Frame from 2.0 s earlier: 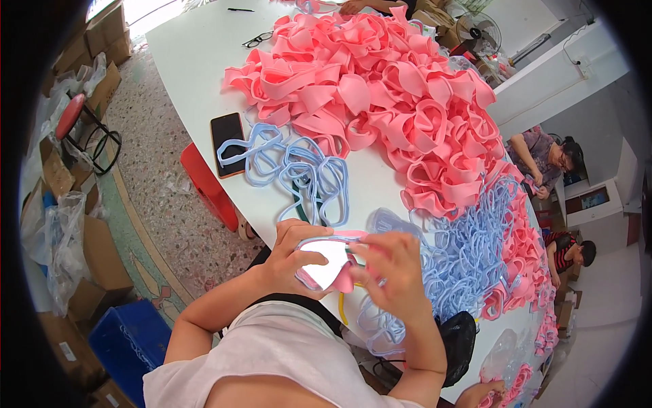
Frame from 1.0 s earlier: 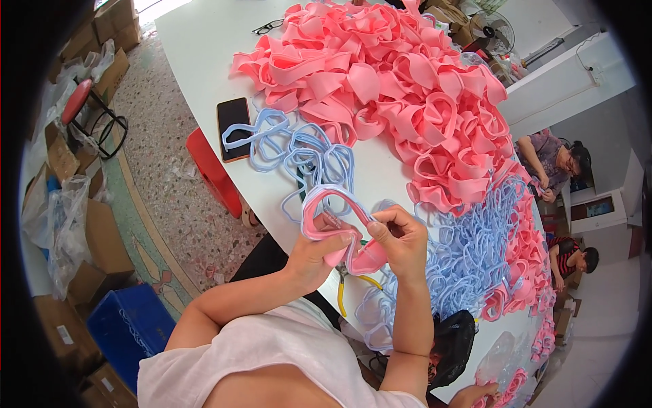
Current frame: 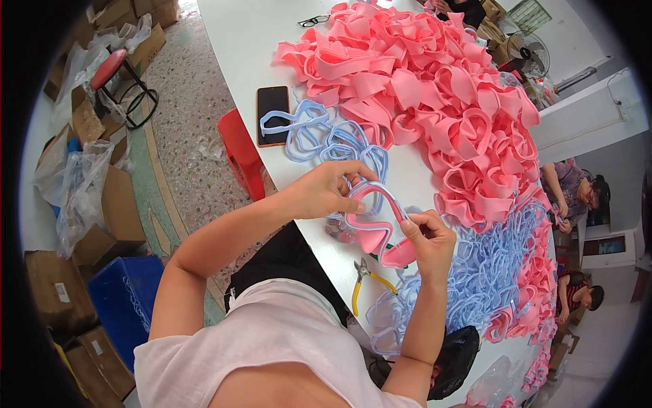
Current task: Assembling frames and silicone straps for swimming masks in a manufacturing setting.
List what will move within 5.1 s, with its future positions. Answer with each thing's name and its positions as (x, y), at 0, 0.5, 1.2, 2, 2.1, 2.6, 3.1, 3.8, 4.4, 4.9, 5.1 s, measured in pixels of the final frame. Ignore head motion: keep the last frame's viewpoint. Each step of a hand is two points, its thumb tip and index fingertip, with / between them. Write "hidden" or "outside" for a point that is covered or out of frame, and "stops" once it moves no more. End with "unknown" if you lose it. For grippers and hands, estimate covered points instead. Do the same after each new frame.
pink swimming mask with clear lens: (379, 224) (377, 214) (372, 227) (361, 228) (361, 230) (373, 218) (370, 211) (377, 211) (364, 249) (359, 220) (355, 216)
light blue outer mask frame: hidden hidden hidden hidden hidden hidden hidden hidden hidden (467, 254) (489, 249)
left hand: (361, 210)/(373, 184) (355, 198)/(362, 171) (342, 251)/(381, 210) (335, 239)/(363, 217) (333, 239)/(360, 220) (348, 226)/(336, 147) (370, 225)/(377, 215) (348, 191)/(354, 163) (339, 263)/(367, 226) (331, 227)/(339, 179) (327, 224)/(334, 177)
right hand: (401, 221)/(404, 218) (404, 237)/(412, 223) (405, 245)/(411, 230) (389, 262)/(397, 253) (400, 240)/(410, 227) (399, 231)/(401, 216) (398, 223)/(403, 209) (402, 225)/(407, 205) (396, 253)/(394, 235) (467, 263)/(466, 258) (503, 262)/(503, 259)

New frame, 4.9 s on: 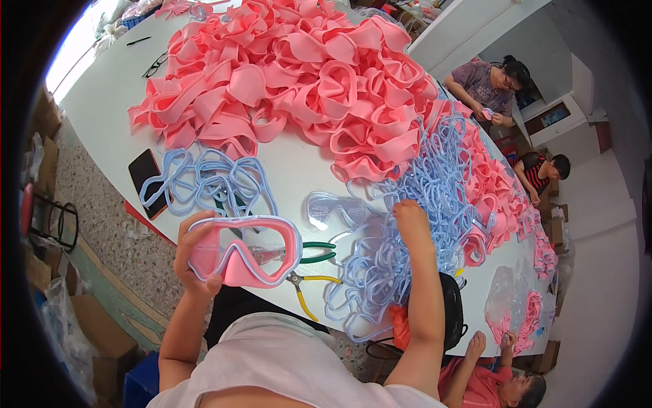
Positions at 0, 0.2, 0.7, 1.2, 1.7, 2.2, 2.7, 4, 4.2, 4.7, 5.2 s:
pink swimming mask with clear lens: (244, 251) (238, 250) (279, 271) (271, 268) (262, 272) (260, 271) (259, 275) (260, 280) (257, 260) (245, 247) (207, 228)
light blue outer mask frame: (397, 204) (413, 192) (338, 267) (270, 259) (264, 277) (262, 282) (263, 287) (267, 294) (262, 273) (247, 257) (213, 235)
green-handled pliers: (290, 253) (290, 253) (290, 253) (290, 253) (290, 253) (290, 253) (290, 253) (290, 253) (290, 253) (290, 253) (275, 255)
left hand: (218, 275)/(209, 222) (213, 275)/(204, 223) (266, 284)/(255, 226) (267, 290)/(250, 234) (275, 304)/(245, 259) (268, 307)/(247, 277) (267, 310)/(243, 284) (266, 310)/(256, 314) (262, 300)/(246, 261) (247, 266)/(242, 247) (200, 245)/(190, 231)
right hand: (403, 213)/(398, 209) (436, 198)/(434, 194) (342, 224)/(332, 219) (291, 249)/(292, 231) (289, 257)/(280, 243) (289, 268)/(285, 256) (287, 269)/(283, 258) (290, 295)/(279, 273) (288, 275)/(281, 256) (267, 262)/(262, 245) (310, 257)/(295, 239)

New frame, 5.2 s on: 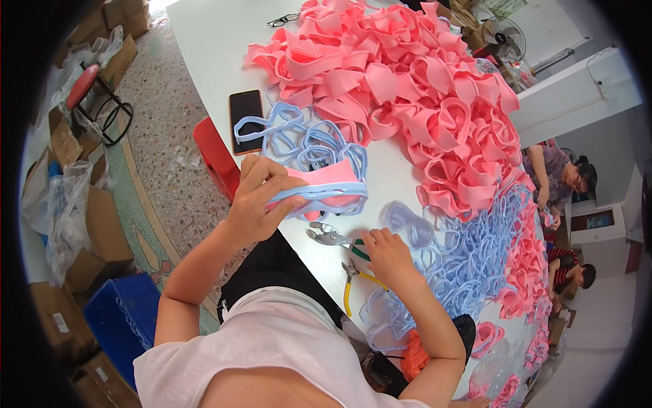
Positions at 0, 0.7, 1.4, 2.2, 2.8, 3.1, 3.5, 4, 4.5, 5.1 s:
pink swimming mask with clear lens: (318, 188) (301, 190) (309, 207) (321, 201) (316, 180) (317, 178) (317, 178) (298, 160) (305, 165) (328, 185)
light blue outer mask frame: (320, 197) (302, 202) (309, 215) (328, 202) (319, 181) (319, 179) (319, 178) (292, 161) (299, 166) (322, 186)
green-handled pliers: (341, 241) (374, 202) (370, 213) (394, 196) (384, 198) (383, 195) (382, 192) (389, 189) (343, 246) (349, 247)
left hand: (300, 200)/(299, 183) (289, 210)/(290, 190) (294, 221)/(302, 200) (307, 207)/(315, 190) (299, 173)/(303, 144) (303, 176)/(309, 146) (305, 178)/(310, 147) (271, 142)/(277, 128) (269, 144)/(279, 129) (294, 163)/(302, 146)
right hand: (371, 256)/(366, 234) (414, 217)/(411, 188) (399, 201)/(404, 198) (426, 187)/(430, 184) (420, 218)/(408, 190) (419, 212)/(414, 196) (423, 206)/(422, 200) (422, 211)/(418, 194) (376, 250)/(375, 240) (339, 205)/(359, 160)

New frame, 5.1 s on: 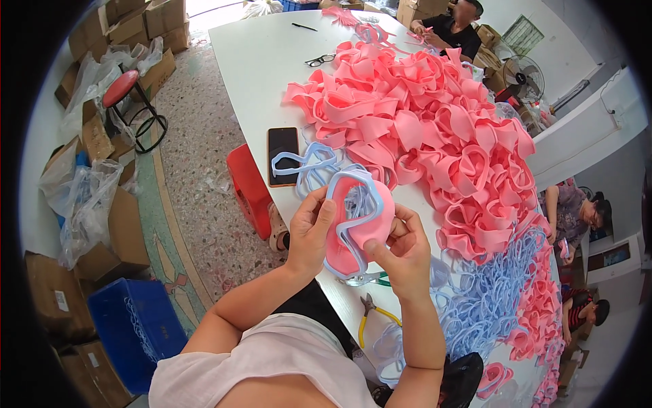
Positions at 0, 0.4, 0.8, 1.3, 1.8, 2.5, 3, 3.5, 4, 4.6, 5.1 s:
pink swimming mask with clear lens: (357, 222) (350, 217) (351, 212) (352, 221) (365, 236) (376, 221) (360, 201) (337, 193) (318, 181) (331, 190) (334, 195)
light blue outer mask frame: (351, 222) (347, 215) (349, 209) (347, 224) (364, 247) (377, 233) (362, 208) (340, 197) (323, 187) (340, 202) (342, 206)
green-handled pliers: (369, 278) (369, 278) (369, 278) (369, 278) (369, 278) (369, 278) (367, 278) (363, 278) (363, 267) (399, 204) (398, 210)
left hand: (328, 200)/(335, 185) (324, 202)/(328, 186) (322, 212)/(322, 191) (343, 228)/(351, 192) (343, 253)/(350, 232) (357, 237)/(360, 224) (340, 220)/(338, 205) (316, 212)/(309, 197) (301, 200)/(298, 183) (311, 206)/(316, 194) (314, 211)/(322, 197)
right hand: (365, 240)/(386, 202) (367, 234)/(395, 213) (343, 238)/(357, 230) (352, 245)/(363, 235) (366, 252)/(377, 239) (381, 240)/(387, 226) (393, 282)/(392, 270) (388, 278)/(385, 267) (390, 279)/(390, 268) (437, 220)/(433, 214) (428, 208)/(429, 196)

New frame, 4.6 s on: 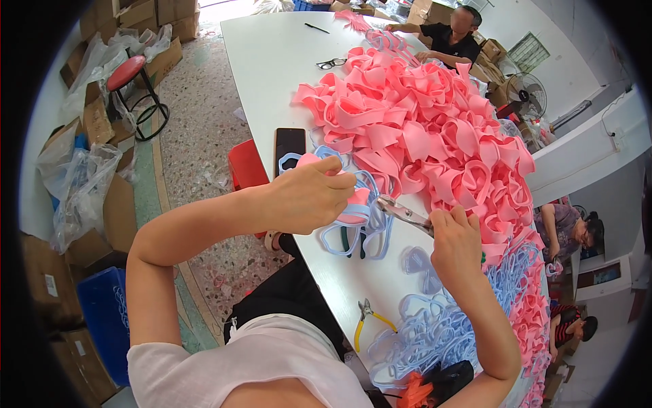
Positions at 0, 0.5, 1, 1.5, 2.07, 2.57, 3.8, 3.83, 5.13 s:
pink swimming mask with clear lens: (341, 196) (344, 201) (342, 203) (344, 199) (346, 200) (347, 203) (350, 210) (351, 210) (348, 181)
light blue outer mask frame: (349, 208) (351, 212) (349, 213) (346, 205) (349, 209) (350, 217) (353, 217) (354, 217) (351, 185)
green-handled pliers: (410, 215) (410, 220) (394, 217) (422, 206) (420, 224) (421, 231) (419, 230) (419, 231) (399, 225)
left hand: (320, 210)/(326, 199) (322, 215)/(332, 202) (329, 225)/(339, 211) (322, 214)/(326, 199) (328, 216)/(329, 203) (326, 222)/(324, 210) (331, 228)/(330, 214) (331, 228)/(330, 214) (341, 195)/(325, 190)
right hand: (440, 232)/(437, 226) (434, 220)/(436, 208) (421, 209)/(424, 204) (447, 207)/(448, 195) (443, 221)/(446, 215) (446, 225)/(448, 222) (442, 230)/(443, 223) (442, 231)/(443, 223) (417, 251)/(408, 230)

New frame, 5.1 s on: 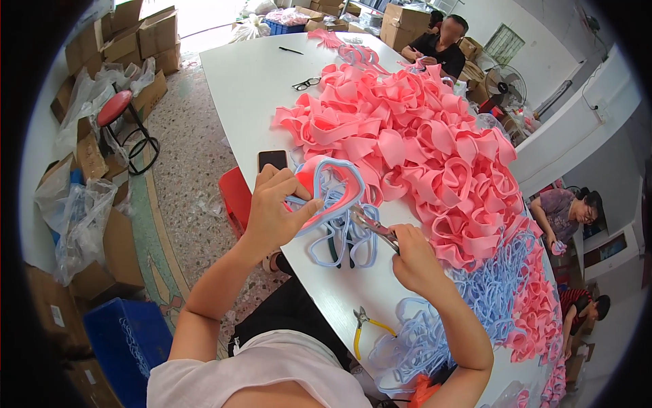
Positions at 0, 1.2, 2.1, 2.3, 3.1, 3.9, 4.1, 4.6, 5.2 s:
pink swimming mask with clear lens: (324, 194) (327, 201) (332, 200) (329, 199) (340, 221) (345, 234) (348, 237) (342, 230) (335, 253)
light blue outer mask frame: (328, 197) (330, 203) (339, 203) (337, 202) (344, 226) (338, 237) (339, 240) (337, 230) (333, 251)
green-handled pliers: (381, 231) (380, 228) (385, 232) (381, 232) (410, 219) (389, 242) (386, 244) (387, 235) (396, 230)
left hand: (320, 207)/(304, 204) (324, 210)/(311, 207) (326, 215)/(313, 213) (323, 216)/(310, 213) (328, 241)/(326, 224) (334, 236)/(338, 217) (331, 239)/(337, 221) (322, 215)/(319, 192) (332, 234)/(340, 212)
right hand: (403, 254)/(392, 234) (401, 252)/(398, 243) (406, 251)/(405, 244) (405, 251)/(403, 244) (428, 221)/(434, 221) (415, 240)/(417, 235) (407, 240)/(410, 237) (410, 246)/(409, 239) (425, 227)/(431, 225)

